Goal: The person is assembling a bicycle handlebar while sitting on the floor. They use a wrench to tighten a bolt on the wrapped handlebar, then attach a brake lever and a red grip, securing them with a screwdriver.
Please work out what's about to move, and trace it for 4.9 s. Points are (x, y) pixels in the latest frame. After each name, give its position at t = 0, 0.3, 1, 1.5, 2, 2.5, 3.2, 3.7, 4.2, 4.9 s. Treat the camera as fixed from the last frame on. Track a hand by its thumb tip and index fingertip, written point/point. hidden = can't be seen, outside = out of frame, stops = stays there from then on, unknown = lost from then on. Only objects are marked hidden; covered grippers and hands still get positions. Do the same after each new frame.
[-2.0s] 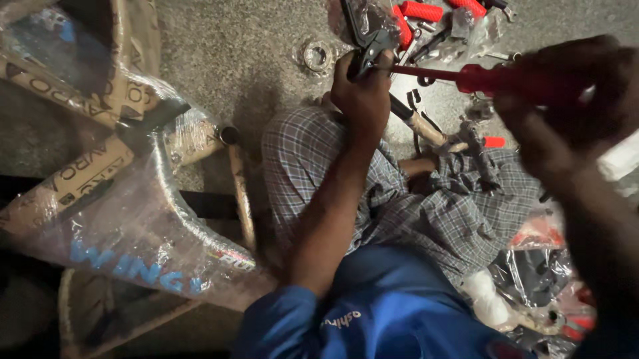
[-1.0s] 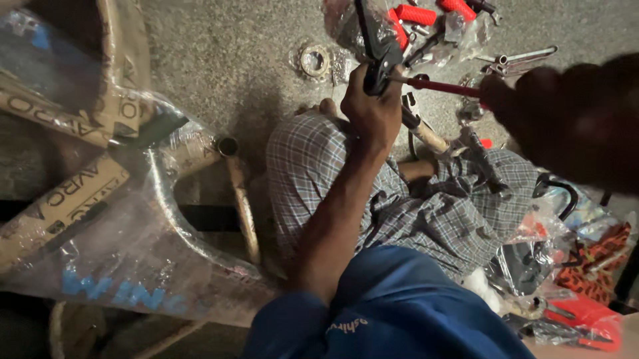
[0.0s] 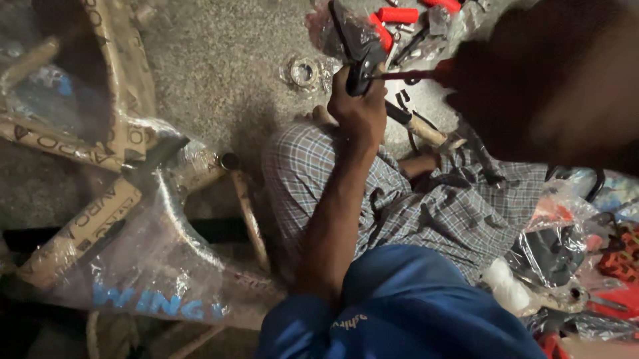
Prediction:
paper-wrapped bicycle handlebar: (446, 144) (453, 146) (443, 144) (444, 144) (436, 146) (453, 163) (469, 165) (499, 130) (476, 133) (455, 135)
red-handled screwdriver: (449, 75) (498, 61) (431, 102) stops
metal pliers: (407, 115) (407, 115) (407, 115) (407, 115) (407, 115) (407, 115) (407, 115) (407, 115) (403, 117) (421, 108)
black brake lever: (359, 58) (364, 58) (380, 80) (359, 79) (335, 90) (369, 133) (371, 154) hidden hidden hidden
left hand: (384, 69)/(369, 67) (387, 68)/(372, 65) (397, 83)/(396, 73) (387, 66)/(371, 76) (338, 70)/(345, 83) (373, 132)/(375, 104) (392, 187)/(397, 130) (551, 57)/(516, 63) unknown
right hand: (463, 103)/(454, 96) (476, 119)/(464, 104) (424, 142)/(412, 131) (420, 150)/(410, 141) (418, 156)/(410, 150) (426, 166)/(411, 148) (442, 167)/(430, 150) (501, 100)/(500, 94) (405, 123)/(410, 115) (414, 119)/(410, 115)

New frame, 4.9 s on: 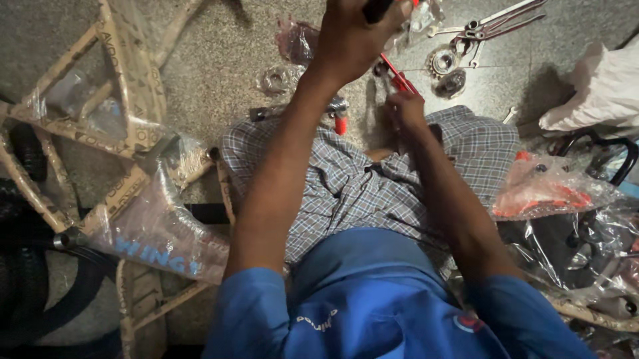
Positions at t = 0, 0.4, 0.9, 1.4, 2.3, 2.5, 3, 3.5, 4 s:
paper-wrapped bicycle handlebar: (337, 85) (345, 66) (347, 53) (345, 51) (384, 35) (386, 29) (399, 46) (390, 52) (362, 58)
metal pliers: (392, 93) (427, 97) (554, 47) hidden hidden outside (542, 61) (458, 74) hidden
black brake lever: hidden hidden hidden outside outside outside (448, 1) (430, 4) outside
left hand: (409, 10)/(393, 11) (402, 27)/(386, 25) (402, 15)/(380, 12) (394, 21)/(381, 17) (421, 17)/(407, 22) (426, 20)/(410, 18) (437, 44)/(422, 44) (424, 50)/(420, 44) (293, 2)/(292, 21)
right hand: (387, 103)/(386, 102) (411, 118)/(416, 97) (523, 68)/(580, 1) (531, 42)/outside (589, 71)/(603, 25) (593, 73)/(601, 36) (633, 46)/(592, 54) (457, 90)/(457, 87) (464, 95)/(461, 91)

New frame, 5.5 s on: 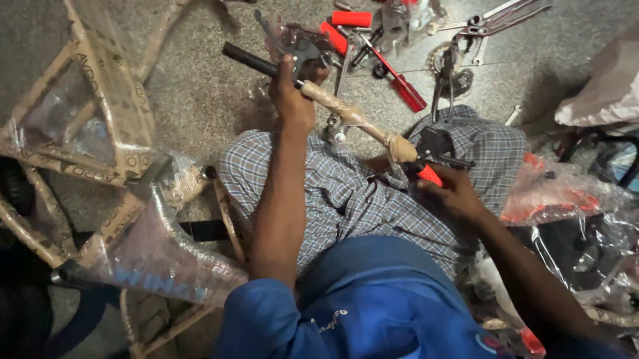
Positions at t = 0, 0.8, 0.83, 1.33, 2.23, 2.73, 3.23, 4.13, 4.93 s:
paper-wrapped bicycle handlebar: (347, 113) (384, 102) (383, 101) (387, 132) (309, 110) (309, 114) (319, 134) (311, 141) (312, 144)
red rubber grip: (351, 19) (351, 19) (351, 19) (351, 19) (351, 8) (395, 28) (430, 130) (454, 151) (462, 148)
black brake lever: (298, 50) (308, 113) (309, 116) (349, 193) (338, 179) (341, 172) (356, 181) (366, 168) (368, 174)
left hand: (283, 60)/(293, 54) (267, 135)/(273, 112) (273, 134)/(281, 117) (357, 200)/(344, 191) (332, 160)/(330, 168) (336, 158)/(333, 159) (365, 179)/(361, 163) (368, 140)/(367, 137) (361, 124)/(355, 132)
right hand: (420, 188)/(419, 171) (503, 85)/(497, 63) (503, 82)/(496, 61) (454, 32)/(450, 35) (347, 27)/(359, 7) (391, 53)/(403, 42) (422, 149)/(420, 128) (476, 167)/(454, 143) (485, 153)/(478, 166)

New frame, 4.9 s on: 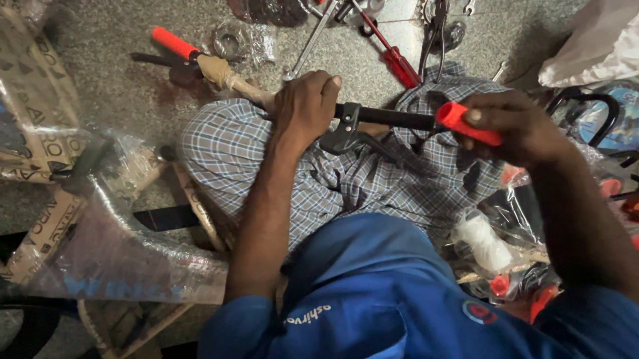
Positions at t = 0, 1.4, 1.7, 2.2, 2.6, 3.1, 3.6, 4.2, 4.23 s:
red rubber grip: (469, 124) (433, 116) (432, 115) (427, 112) (426, 112) (421, 123) (415, 117) (411, 121) (410, 116)
black brake lever: (344, 138) (343, 140) (344, 135) (348, 136) (355, 135) (360, 142) (359, 137) (352, 141) (351, 137)
right hand: (473, 115)/(462, 128) (409, 132)/(413, 114) (414, 136)/(430, 107) (415, 135)/(431, 107) (405, 127)/(416, 98) (408, 158)/(406, 146) (382, 120)/(395, 106) (406, 127)/(394, 112) (409, 120)/(401, 107)

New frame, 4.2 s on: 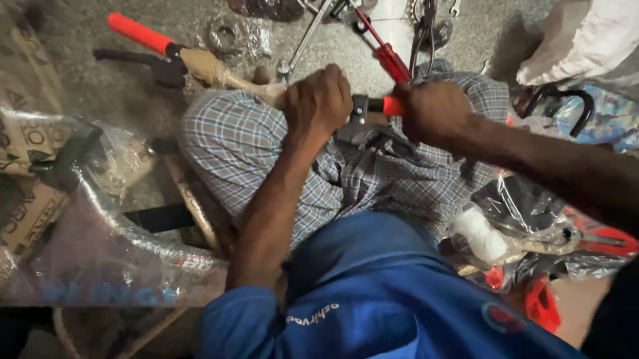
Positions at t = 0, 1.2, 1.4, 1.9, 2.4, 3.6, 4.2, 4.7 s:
paper-wrapped bicycle handlebar: (279, 95) (277, 94) (276, 98) (276, 98) (293, 95) (316, 55) (338, 41) (328, 27)
red rubber grip: (413, 107) (412, 98) (410, 87) (412, 89) (417, 121) (297, 176) outside outside
black brake lever: (355, 128) (358, 123) (353, 117) (352, 119) (372, 138) (283, 114) outside outside
left hand: (342, 71)/(336, 78) (340, 65)/(334, 74) (334, 62)/(330, 72) (335, 62)/(332, 73) (359, 82)/(353, 91) (264, 124)/(300, 94) outside outside
right hand: (411, 111)/(402, 99) (418, 122)/(416, 91) (435, 121)/(442, 98) (432, 108)/(441, 90) (400, 137)/(385, 100) (342, 161)/(336, 155) (406, 54)/(415, 36) (395, 67)/(406, 53)

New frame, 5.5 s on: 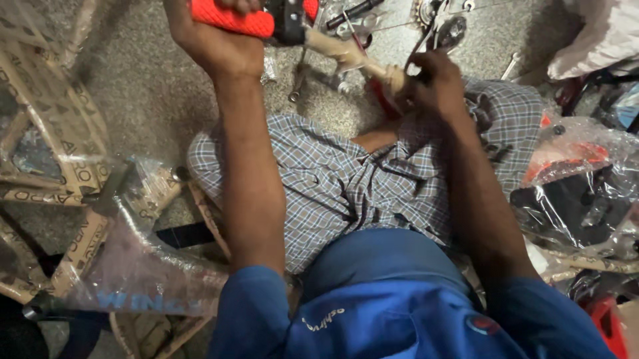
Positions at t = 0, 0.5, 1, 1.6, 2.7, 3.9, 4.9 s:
paper-wrapped bicycle handlebar: (349, 55) (341, 66) (330, 51) (337, 53) (356, 51) (354, 52) (349, 58)
red-handled screwdriver: (375, 85) (375, 85) (375, 85) (375, 85) (366, 106) (380, 52) (353, 28)
red rubber grip: (232, 17) (225, 53) (234, 52) (231, 48) (244, 15) (272, 22) (286, 32)
black brake lever: (290, 18) (278, 22) (274, 24) (274, 21) outside outside (317, 1)
left hand: outside (151, 26)/(193, 17) (187, 20)/(201, 21) (186, 18)/(200, 7) (310, 22)/(301, 14) (327, 25)/(322, 22) (334, 25)/(325, 23)
right hand: (410, 82)/(415, 63) (311, 32)/outside (284, 5)/outside (281, 5)/outside (367, 119)/(367, 114) (452, 79)/(414, 44) (410, 20)/outside

